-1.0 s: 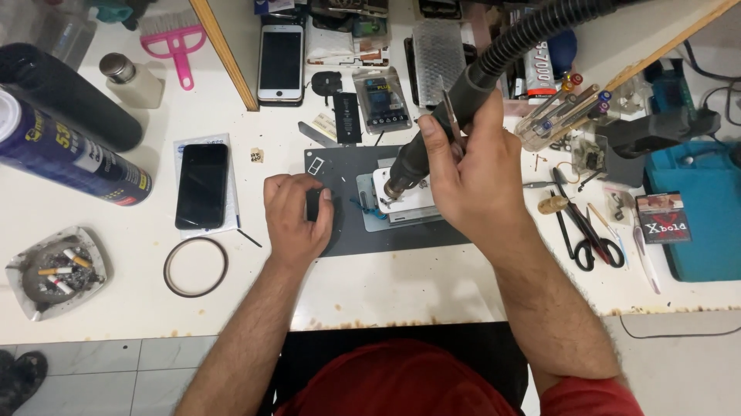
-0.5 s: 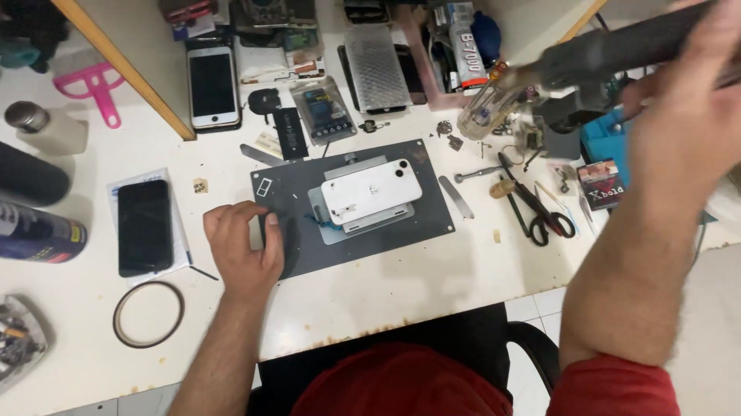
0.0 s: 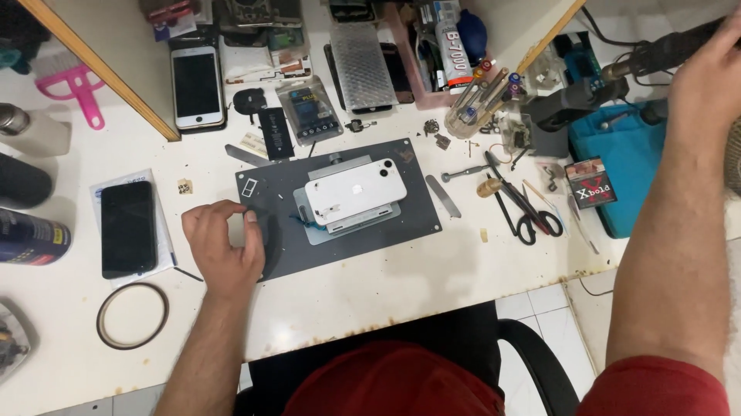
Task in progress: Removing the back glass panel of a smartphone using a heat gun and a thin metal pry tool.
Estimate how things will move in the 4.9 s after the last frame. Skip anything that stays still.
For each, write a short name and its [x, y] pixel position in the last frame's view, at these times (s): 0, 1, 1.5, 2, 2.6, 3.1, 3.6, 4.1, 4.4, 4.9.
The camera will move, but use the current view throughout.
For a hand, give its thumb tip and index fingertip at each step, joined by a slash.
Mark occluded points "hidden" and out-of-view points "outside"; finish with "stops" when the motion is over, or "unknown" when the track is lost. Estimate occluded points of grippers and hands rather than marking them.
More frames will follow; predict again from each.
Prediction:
black heat gun: [605, 64] [626, 76] [569, 100] stops
thin metal pry tool: hidden [664, 60] [458, 169] [347, 213] stops
left hand: [244, 213]/[242, 212] [245, 213]/[244, 214] [341, 253]/[352, 255] [339, 220]/[353, 223] stops

